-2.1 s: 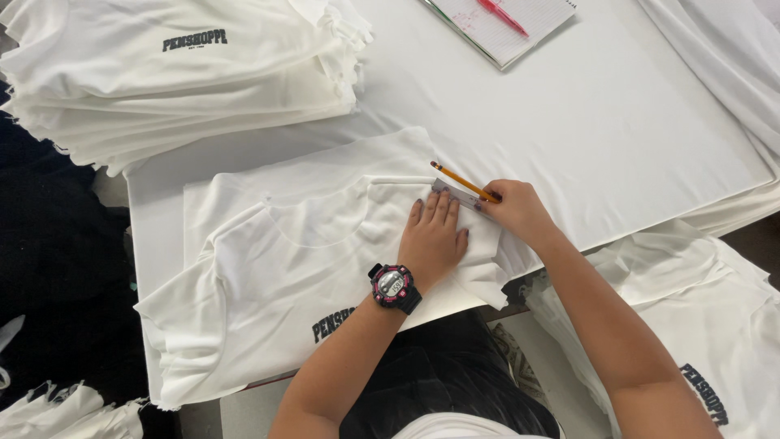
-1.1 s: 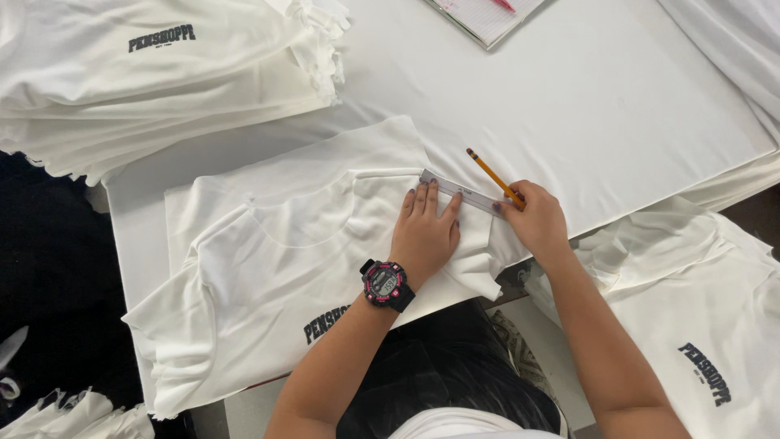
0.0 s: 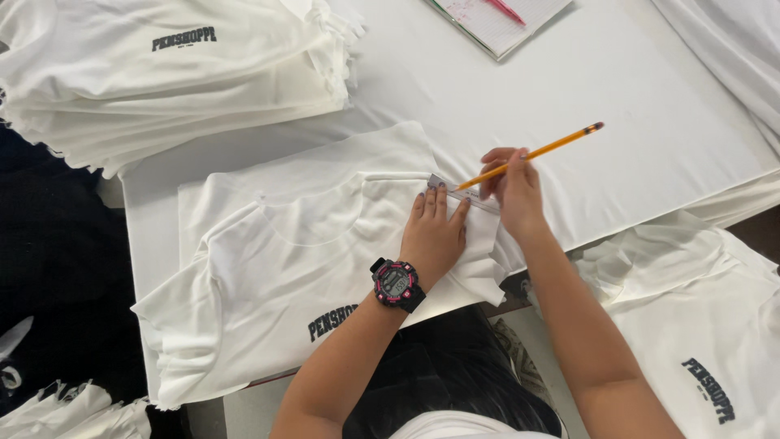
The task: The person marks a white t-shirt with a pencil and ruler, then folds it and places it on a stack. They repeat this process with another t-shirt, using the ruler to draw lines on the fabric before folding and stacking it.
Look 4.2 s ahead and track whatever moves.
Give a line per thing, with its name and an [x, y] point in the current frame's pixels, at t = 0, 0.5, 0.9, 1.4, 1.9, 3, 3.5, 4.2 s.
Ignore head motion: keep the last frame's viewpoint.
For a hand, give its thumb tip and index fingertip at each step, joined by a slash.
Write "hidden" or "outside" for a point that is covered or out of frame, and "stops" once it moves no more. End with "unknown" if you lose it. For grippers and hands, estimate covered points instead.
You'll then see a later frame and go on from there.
yellow pencil: [528, 156] [497, 169] [495, 170] [470, 168] [577, 198] [548, 220] [576, 208] [379, 232]
small metal ruler: [470, 198] [472, 198] [471, 198] [469, 200] [473, 199] [472, 200] [554, 169] [344, 217]
left hand: [464, 232]/[469, 205] [465, 235]/[468, 205] [465, 234]/[467, 207] [467, 235]/[467, 207] [466, 232]/[471, 204] [468, 229]/[474, 199] [306, 211]/[299, 190] [214, 262]/[197, 270]
right hand: [524, 154]/[487, 166] [452, 181]/[461, 179] [450, 179]/[460, 178] [439, 192]/[443, 186] [519, 200]/[529, 203] [506, 209]/[501, 193] [567, 196]/[566, 184] [375, 223]/[369, 217]

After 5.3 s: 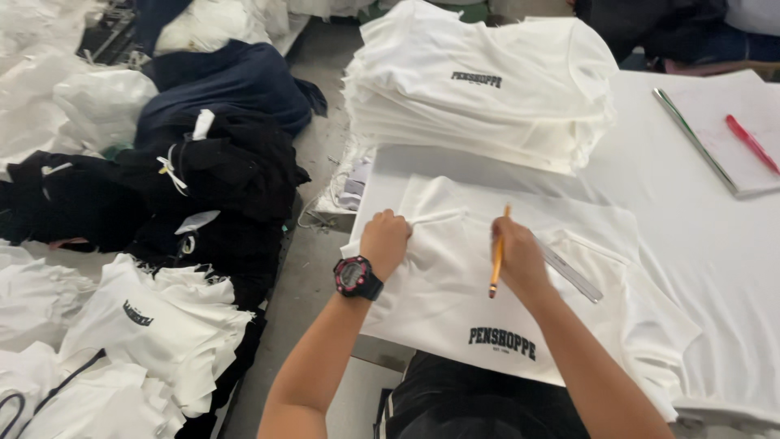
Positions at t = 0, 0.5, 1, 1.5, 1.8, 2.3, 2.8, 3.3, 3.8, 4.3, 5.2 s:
yellow pencil: [500, 251] [465, 226] [459, 227] [463, 227] [461, 229] [462, 219] [587, 228] [623, 248] [620, 247] [516, 247] [450, 215]
white Penshoppe t-shirt: [509, 295] [507, 291] [503, 290] [479, 279] [469, 288] [507, 292] [507, 292] [505, 290] [504, 289] [504, 293] [505, 286]
left hand: [411, 233]/[403, 236] [390, 225]/[389, 224] [385, 233]/[370, 245] [404, 225]/[392, 238] [409, 223]/[398, 231] [384, 241]/[371, 248] [415, 224]/[396, 228] [408, 212]/[381, 235] [406, 217]/[386, 228] [413, 221]/[392, 228] [401, 217]/[387, 235]
right hand: [496, 239]/[494, 235] [456, 214]/[463, 210] [450, 214]/[458, 208] [449, 220]/[461, 214] [445, 217]/[453, 209] [446, 217]/[457, 205] [565, 218]/[589, 212] [612, 237]/[633, 244] [610, 239]/[629, 244] [507, 227]/[513, 217] [433, 207]/[442, 200]

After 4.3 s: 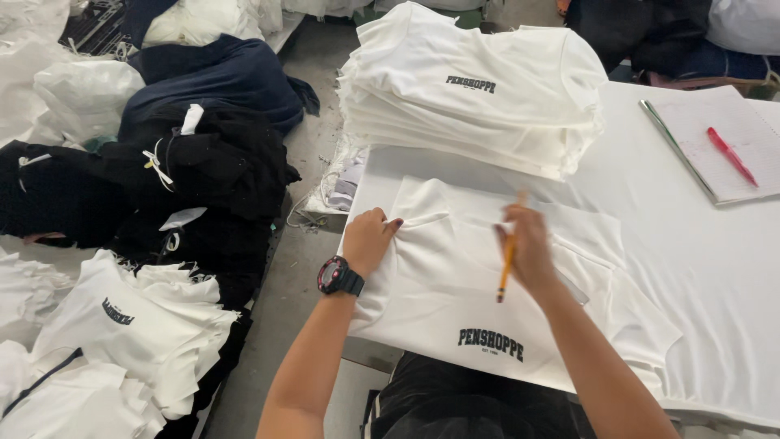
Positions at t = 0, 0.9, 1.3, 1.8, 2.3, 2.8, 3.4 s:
yellow pencil: [509, 250] [444, 216] [444, 219] [613, 240] [632, 253] [647, 259] [636, 220]
small metal ruler: [563, 277] [563, 277] [563, 277] [563, 277] [563, 277] [559, 265] [546, 249]
white Penshoppe t-shirt: [496, 295] [497, 289] [497, 291] [493, 285] [487, 284] [494, 269] [493, 273]
left hand: [407, 221]/[385, 228] [396, 217]/[380, 235] [395, 222]/[374, 232] [398, 217]/[373, 226] [588, 269]/[598, 234] [595, 276]/[600, 247] [580, 273]/[586, 255]
right hand: [501, 229]/[507, 220] [427, 208]/[436, 201] [423, 210]/[437, 199] [591, 229]/[619, 232] [633, 238]/[639, 239] [651, 239]/[657, 226] [626, 227]/[608, 253]

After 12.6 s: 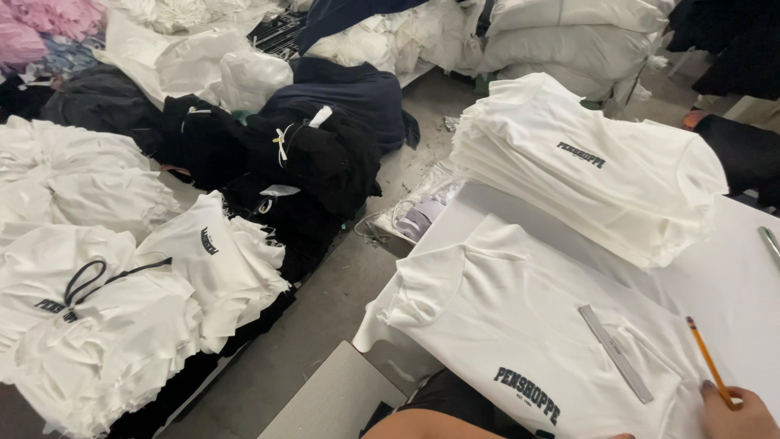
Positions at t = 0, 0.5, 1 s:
yellow pencil: [711, 363] [676, 358] [666, 353]
right hand: [704, 381]/[720, 397] [677, 377]/[686, 408] [672, 373]/[687, 392]

